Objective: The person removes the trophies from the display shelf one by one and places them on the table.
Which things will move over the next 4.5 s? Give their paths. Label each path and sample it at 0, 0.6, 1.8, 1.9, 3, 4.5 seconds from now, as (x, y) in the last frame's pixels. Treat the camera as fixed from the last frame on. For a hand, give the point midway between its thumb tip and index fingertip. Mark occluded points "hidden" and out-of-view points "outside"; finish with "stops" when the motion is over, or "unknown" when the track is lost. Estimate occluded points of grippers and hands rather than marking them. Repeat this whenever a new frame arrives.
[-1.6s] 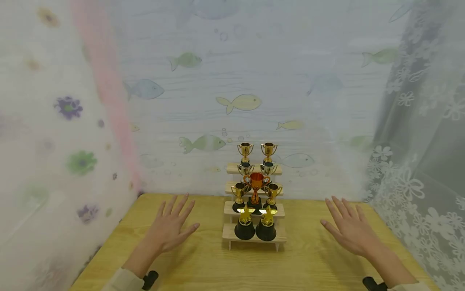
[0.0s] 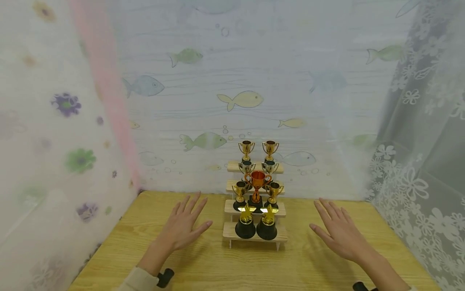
left hand: (207, 209) (211, 209) (222, 203) (223, 202) (230, 203) (231, 204)

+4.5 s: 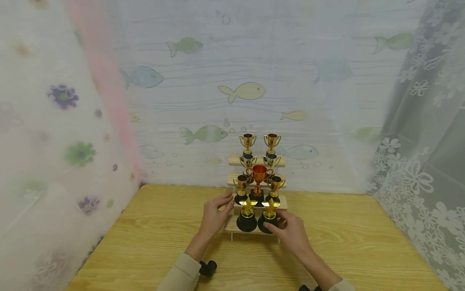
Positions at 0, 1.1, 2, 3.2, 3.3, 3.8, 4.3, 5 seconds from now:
gold star trophy with black base: (269, 217) (274, 217) (279, 215) (287, 212) (287, 212) (291, 211) (296, 208) (304, 206)
right hand: (265, 217) (271, 216) (276, 214) (284, 211) (285, 211) (287, 210) (294, 208) (302, 205)

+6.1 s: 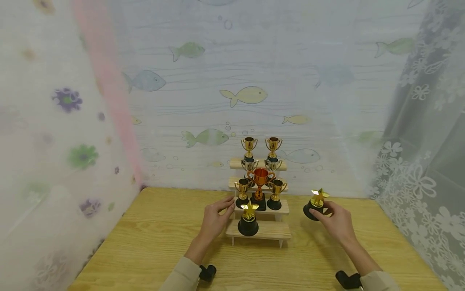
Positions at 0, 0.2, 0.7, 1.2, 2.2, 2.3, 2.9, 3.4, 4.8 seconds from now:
gold star trophy with black base: (315, 205) (317, 205) (318, 203) (323, 205) (326, 209) stops
right hand: (312, 206) (314, 205) (316, 204) (320, 206) (323, 211) (323, 211) (328, 214) (332, 215) (309, 220)

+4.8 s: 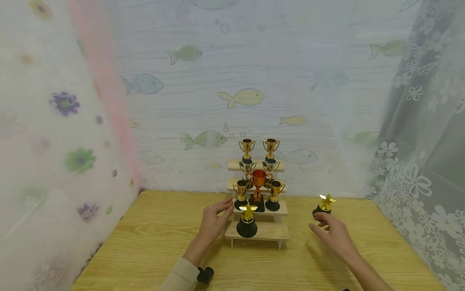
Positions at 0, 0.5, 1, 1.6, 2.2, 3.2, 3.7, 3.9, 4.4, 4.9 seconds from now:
right hand: (308, 220) (298, 221) (283, 222) (269, 223) (255, 227) (244, 223) stops

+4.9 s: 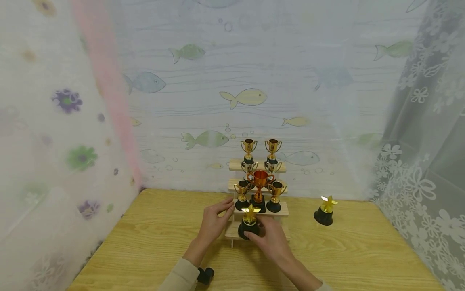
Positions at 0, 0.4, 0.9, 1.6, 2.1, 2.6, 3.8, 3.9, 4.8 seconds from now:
gold star trophy with black base: (249, 223) (254, 224) (257, 224) (266, 223) (273, 222) (277, 222) (288, 223) (289, 223) (298, 216)
right hand: (245, 223) (249, 223) (253, 224) (261, 223) (268, 224) (273, 224) (284, 224) (285, 223) (295, 218)

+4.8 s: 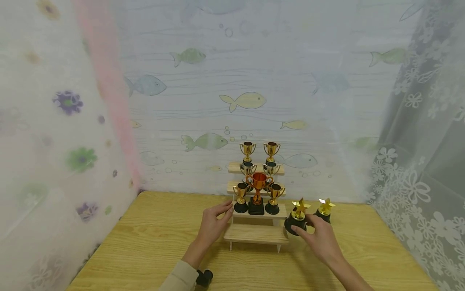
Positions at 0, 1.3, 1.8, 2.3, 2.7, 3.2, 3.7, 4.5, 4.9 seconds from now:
gold star trophy with black base: (296, 218) (301, 206) stops
right hand: (293, 220) (298, 212) (298, 211) (298, 210) (297, 211) (298, 211) (299, 216) (305, 216) (304, 216)

